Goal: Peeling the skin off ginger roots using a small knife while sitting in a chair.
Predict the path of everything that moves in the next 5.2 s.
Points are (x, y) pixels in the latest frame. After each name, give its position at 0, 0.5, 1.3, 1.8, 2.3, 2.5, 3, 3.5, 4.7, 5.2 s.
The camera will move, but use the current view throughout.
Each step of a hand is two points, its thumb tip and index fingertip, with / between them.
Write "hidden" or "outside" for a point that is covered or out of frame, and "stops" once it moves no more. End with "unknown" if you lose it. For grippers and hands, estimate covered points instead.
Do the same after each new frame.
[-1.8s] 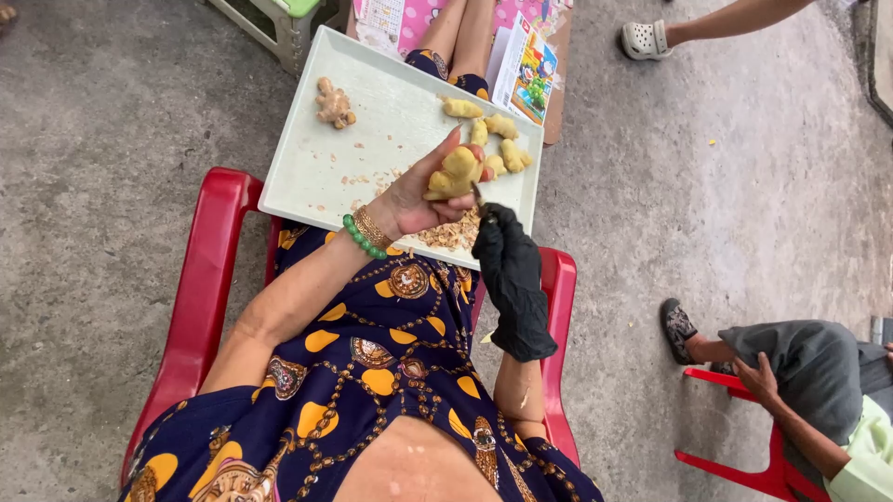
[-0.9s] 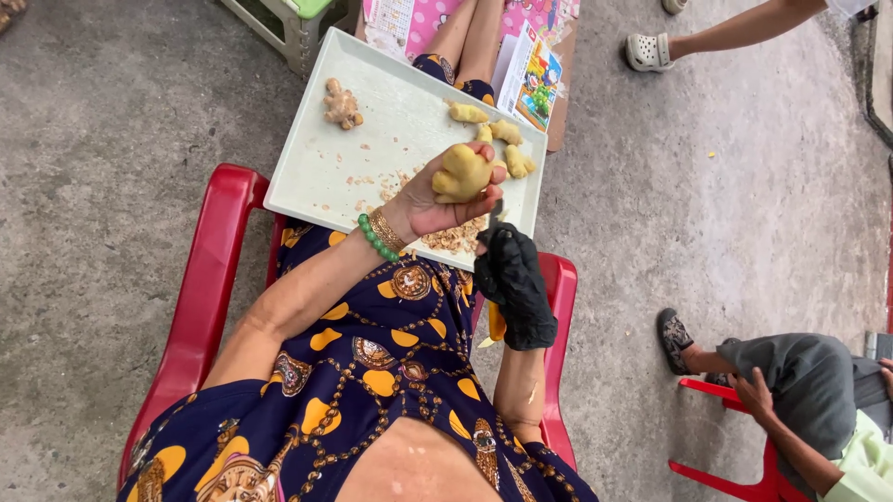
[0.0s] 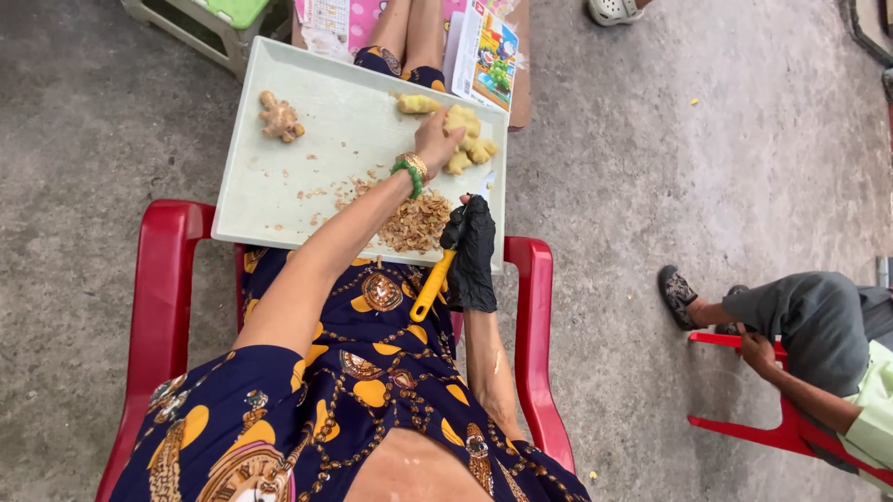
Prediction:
large peeled ginger root: (462, 124) (465, 145) stops
yellow-handled knife: (451, 251) (434, 240) (399, 269) (382, 248) (443, 229) (493, 278) (422, 204) (474, 207) (496, 213) (498, 214)
left hand: (468, 130)/(455, 110) (453, 260)/(434, 204) (404, 307)/(389, 228) (394, 288)/(391, 223) (445, 268)/(467, 243) (477, 309)/(507, 301) (433, 240)/(433, 228) (386, 269)/(394, 267) (363, 253)/(400, 207) (408, 274)/(429, 230)
right hand: (476, 202)/(461, 198) (471, 194)/(453, 186) (408, 196)/(411, 214) (409, 202)/(404, 195) (416, 167)/(405, 171) (395, 160)/(389, 168) (413, 160)/(405, 144) (473, 185)/(461, 188) (500, 191)/(488, 198) (499, 193)/(487, 197)

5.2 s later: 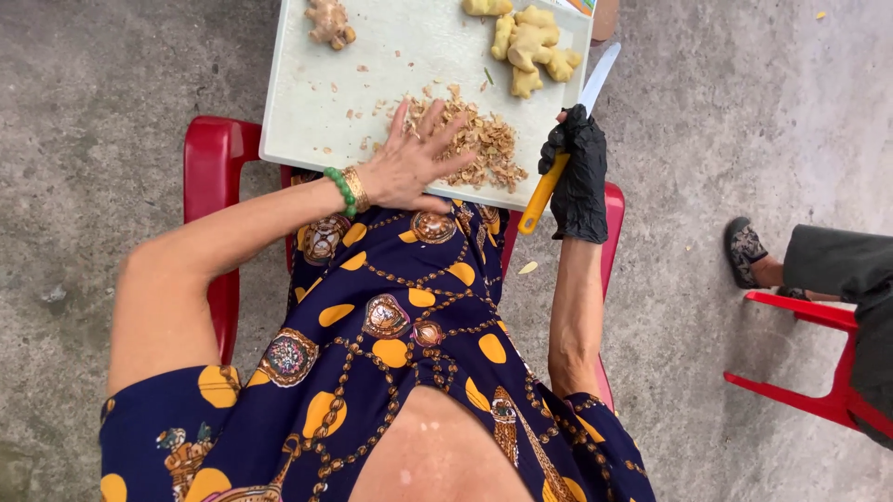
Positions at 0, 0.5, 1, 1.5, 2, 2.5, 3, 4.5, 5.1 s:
yellow-handled knife: (569, 141) (551, 149) (549, 143) (546, 158) (506, 146) (509, 172) (509, 169) (503, 178) (502, 176)
knobbly brown-skinned ginger root: (329, 22) (329, 22) (329, 22) (324, 12) (428, 37) (456, 124) (463, 133) (483, 121) (477, 133)
left hand: (458, 204)/(485, 155) (422, 127)/(400, 148) (396, 42)/outside (369, 49)/(347, 15) (408, 23)/(436, 13) (427, 107)/(457, 69) (446, 134)/(455, 88) (490, 145)/(493, 100) (482, 159)/(493, 127)
right hand: (574, 113)/(558, 118) (540, 126)/(534, 132) (542, 123)/(533, 125) (536, 133)/(533, 126) (512, 116)/(486, 106) (533, 137)/(477, 188) (454, 164)/(483, 155) (474, 169)/(518, 160) (485, 174)/(514, 143)

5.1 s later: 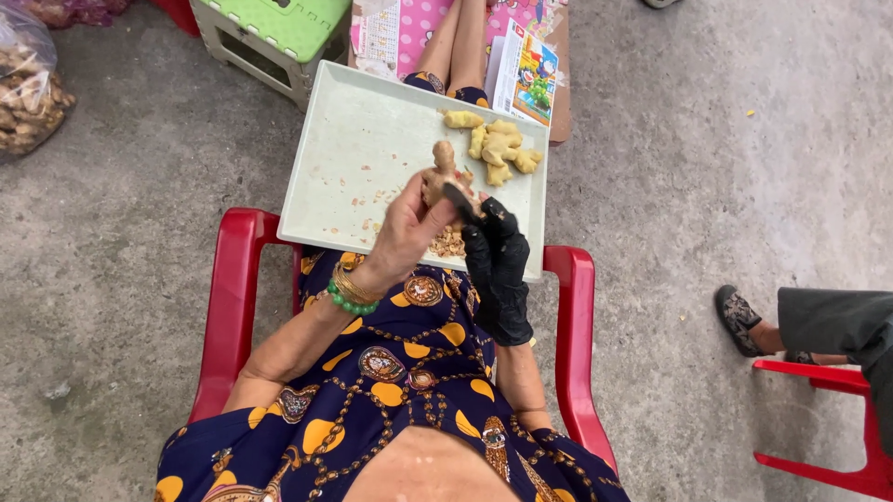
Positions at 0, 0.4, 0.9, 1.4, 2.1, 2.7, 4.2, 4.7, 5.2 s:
yellow-handled knife: (476, 222) (480, 220) (485, 217) (475, 228) (462, 235) (464, 231) (471, 231) stops
left hand: (453, 199)/(462, 179) (461, 217)/(464, 186) (430, 182)/(442, 151) (426, 177)/(434, 140) (429, 186)/(438, 150) (432, 187)/(439, 150) (436, 190)/(444, 160) (436, 193)/(446, 166) (438, 196)/(446, 171)
right hand: (462, 221)/(483, 196) (467, 225)/(488, 210) (493, 224)/(484, 203) (480, 213)/(456, 216) (469, 225)/(457, 228) (477, 230)/(471, 222) (465, 245)/(465, 207) (488, 237)/(477, 207) (457, 239)/(459, 222)

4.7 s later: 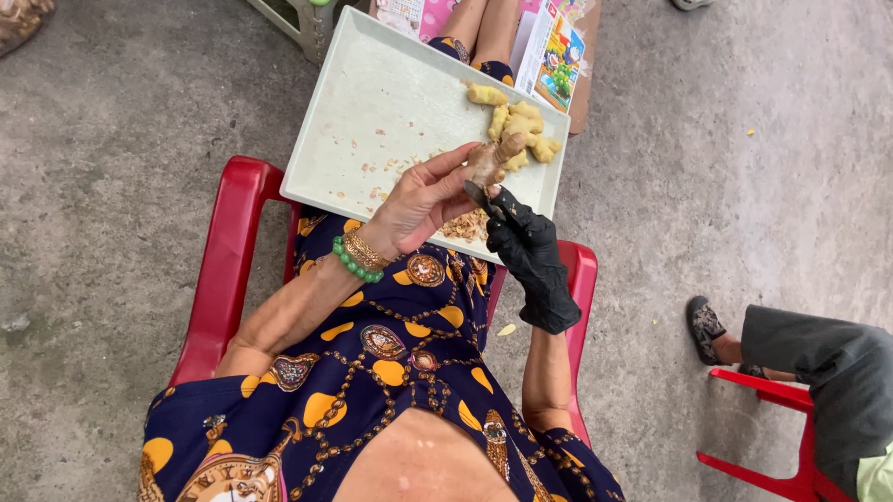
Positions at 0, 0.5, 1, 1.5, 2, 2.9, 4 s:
yellow-handled knife: (495, 213) (493, 210) (496, 198) (496, 206) (505, 214) (512, 230) (509, 227)
knobbly brown-skinned ginger root: (490, 162) (492, 163) (453, 130) (454, 145) (463, 154) (474, 152) (480, 146)
left hand: (469, 173)/(481, 145) (467, 175)/(477, 149) (441, 142)/(447, 117) (440, 153)/(447, 139) (449, 164)/(461, 154) (458, 160)/(468, 134) (462, 155)/(471, 129)
right hand: (507, 224)/(498, 192) (476, 222)/(481, 205) (504, 196)/(493, 187) (506, 184)/(489, 176) (520, 180)/(495, 192) (536, 193)/(497, 220) (506, 199)/(496, 202)

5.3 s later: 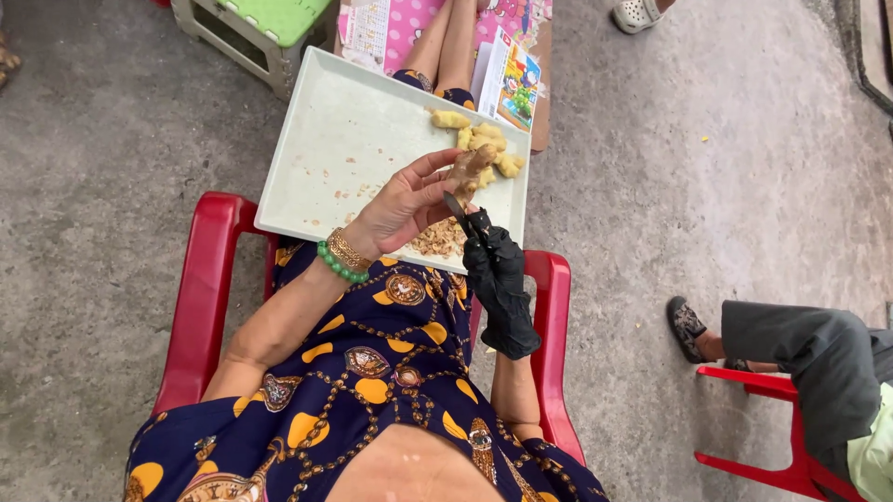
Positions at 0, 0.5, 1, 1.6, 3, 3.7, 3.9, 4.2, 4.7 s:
yellow-handled knife: (470, 230) (472, 232) (473, 226) (478, 234) (475, 234) (490, 233) (488, 230) (472, 239) (470, 236)
knobbly brown-skinned ginger root: (472, 170) (471, 172) (473, 175) (470, 182) (463, 180) (461, 171) (462, 170) (454, 166) (449, 163)
left hand: (453, 183)/(461, 153) (453, 185)/(462, 156) (453, 188)/(461, 163) (453, 194)/(460, 169) (448, 193)/(450, 180) (441, 179)/(453, 169) (448, 182)/(453, 154) (454, 187)/(447, 144) (454, 186)/(436, 138)
right hand: (491, 228)/(480, 214) (461, 242)/(461, 221) (469, 236)/(473, 216) (470, 247)/(482, 210) (465, 241)/(472, 214) (484, 226)/(474, 221) (478, 227)/(467, 221) (473, 228)/(460, 216) (472, 227)/(461, 214)

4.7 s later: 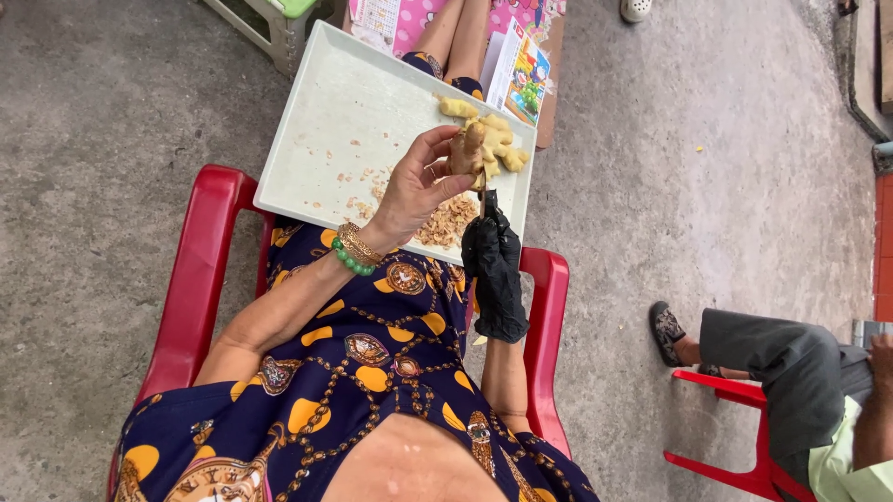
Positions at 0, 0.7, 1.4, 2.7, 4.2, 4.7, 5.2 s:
yellow-handled knife: (481, 230) (480, 225) (488, 222) (472, 212) (474, 219) (498, 218) (469, 222)
knobbly brown-skinned ginger root: (469, 153) (468, 155) (470, 164) (473, 172) (471, 172) (464, 177) (472, 185)
left hand: (472, 178)/(457, 127) (469, 179)/(461, 134) (457, 180)/(470, 153) (456, 174)/(467, 149) (454, 177)/(459, 154) (449, 172)/(455, 156) (456, 181)/(466, 165)
right hand: (484, 221)/(474, 207) (476, 221)/(474, 198) (485, 213)/(486, 193) (463, 211)/(481, 201) (456, 221)/(474, 189) (499, 207)/(494, 201) (465, 231)/(473, 195)

